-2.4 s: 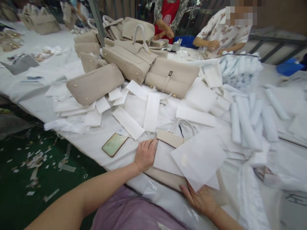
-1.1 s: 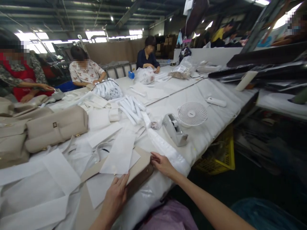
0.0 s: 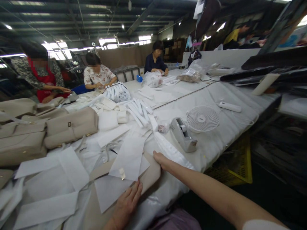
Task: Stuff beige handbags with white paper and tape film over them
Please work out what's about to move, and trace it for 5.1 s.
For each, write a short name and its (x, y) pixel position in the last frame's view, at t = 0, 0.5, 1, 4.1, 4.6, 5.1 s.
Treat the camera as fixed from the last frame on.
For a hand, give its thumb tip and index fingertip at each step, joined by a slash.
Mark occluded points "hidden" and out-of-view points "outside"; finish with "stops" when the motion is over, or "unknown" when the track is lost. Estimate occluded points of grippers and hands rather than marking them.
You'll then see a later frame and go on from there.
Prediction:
beige handbag with gold clasp: (122, 185) (121, 186) (124, 183) hidden (122, 179) (119, 179)
white foam roll: hidden hidden hidden (136, 108) (177, 144) (139, 194)

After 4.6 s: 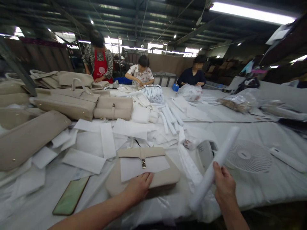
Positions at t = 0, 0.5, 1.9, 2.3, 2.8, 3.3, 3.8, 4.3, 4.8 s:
white foam roll: (215, 167) (155, 193) (144, 190) (104, 193) stops
left hand: (146, 191)/(153, 175) (151, 186)/(155, 175) (144, 187)/(157, 179) (147, 184)/(157, 177) (145, 189)/(156, 185) (146, 190)/(152, 184) (159, 196)/(166, 176) (156, 195)/(163, 176) (155, 192)/(160, 174)
right hand: (216, 167)/(213, 170) (155, 195)/(156, 197) (153, 190)/(156, 200) (168, 180)/(162, 175) (164, 185)/(161, 179) (152, 177)/(147, 165) (152, 176)/(147, 164) (155, 174)/(148, 164) (157, 133)/(152, 128)

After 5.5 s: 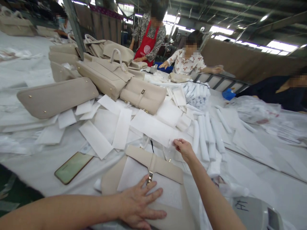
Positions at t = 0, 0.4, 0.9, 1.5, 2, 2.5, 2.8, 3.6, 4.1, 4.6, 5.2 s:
beige handbag with gold clasp: (149, 187) (147, 189) (147, 189) (144, 191) (143, 192) (145, 189) (144, 189) (145, 186) (145, 189) stops
clear plastic film strip: (171, 144) (175, 145) (175, 145) (170, 186) (169, 188) (170, 195) (171, 185) stops
left hand: outside/(165, 215) outside/(166, 218) outside/(165, 218) outside/(168, 205) outside/(172, 206) outside/(168, 227) outside/(168, 228) (156, 229)/(167, 223) outside/(168, 216) outside/(170, 214) outside/(168, 218)
right hand: (173, 139)/(175, 142) (180, 138)/(182, 139) (182, 139)/(183, 139) (172, 215)/(165, 206) (172, 227)/(164, 220) outside (182, 168)/(177, 170) (172, 173)/(171, 165) (169, 209)/(168, 190) (171, 216)/(170, 199) (165, 225)/(167, 205)

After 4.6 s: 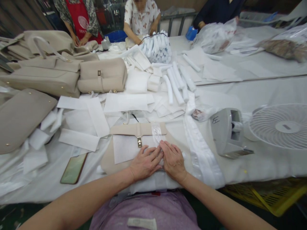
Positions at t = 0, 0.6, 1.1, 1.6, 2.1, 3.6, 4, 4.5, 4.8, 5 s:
clear plastic film strip: (157, 135) (157, 135) (156, 140) (156, 142) (155, 139) (153, 135) (154, 137) (153, 142) stops
left hand: (161, 166)/(163, 153) (160, 167)/(163, 155) (159, 167)/(162, 158) (159, 168)/(162, 158) (157, 166)/(161, 157) (153, 148)/(154, 143) (151, 152)/(157, 149) (157, 163)/(159, 157) (159, 174)/(159, 159) (159, 175)/(159, 154)
right hand: (164, 154)/(159, 143) (162, 161)/(159, 148) (173, 190)/(160, 185) (167, 183)/(160, 180) (167, 173)/(161, 173) (156, 148)/(154, 137) (163, 177)/(165, 180) (162, 160)/(169, 175) (160, 165)/(163, 174) (161, 165)/(164, 173)

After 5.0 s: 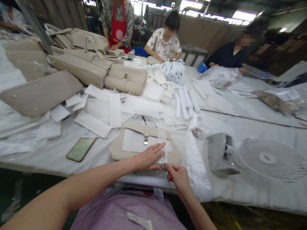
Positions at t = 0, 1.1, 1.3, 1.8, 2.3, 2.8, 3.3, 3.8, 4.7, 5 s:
white foam roll: hidden (144, 168) (146, 164) (177, 166) (105, 156) stops
left hand: (162, 170)/(165, 154) (160, 166)/(166, 155) (157, 172)/(166, 155) (155, 163)/(167, 155) (157, 160)/(167, 155) (159, 161)/(165, 156) (156, 160)/(167, 155) (159, 164)/(166, 159) stops
right hand: (165, 162)/(165, 170) (167, 178)/(160, 170) (163, 172)/(159, 167) (163, 168)/(160, 165) (170, 163)/(168, 153) (167, 166)/(162, 162) (165, 171)/(160, 171) (162, 168)/(163, 154) (169, 168)/(163, 154) (166, 194)/(156, 189)

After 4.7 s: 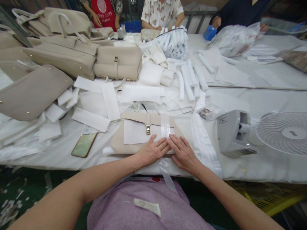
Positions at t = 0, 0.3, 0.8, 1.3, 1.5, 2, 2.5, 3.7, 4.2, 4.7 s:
left hand: (164, 150)/(171, 146) (163, 150)/(171, 146) (163, 150)/(171, 147) (163, 150)/(170, 146) (162, 151)/(165, 148) (166, 143)/(164, 144) (166, 148)/(170, 144) (166, 154)/(170, 145) stops
right hand: (175, 155)/(168, 142) (173, 180)/(163, 176) (168, 171)/(164, 169) (172, 158)/(167, 157) (171, 140)/(168, 140) (168, 135)/(166, 136) (168, 134)/(167, 136) (179, 145)/(176, 137) (260, 143)/(254, 147) (258, 148)/(262, 150)

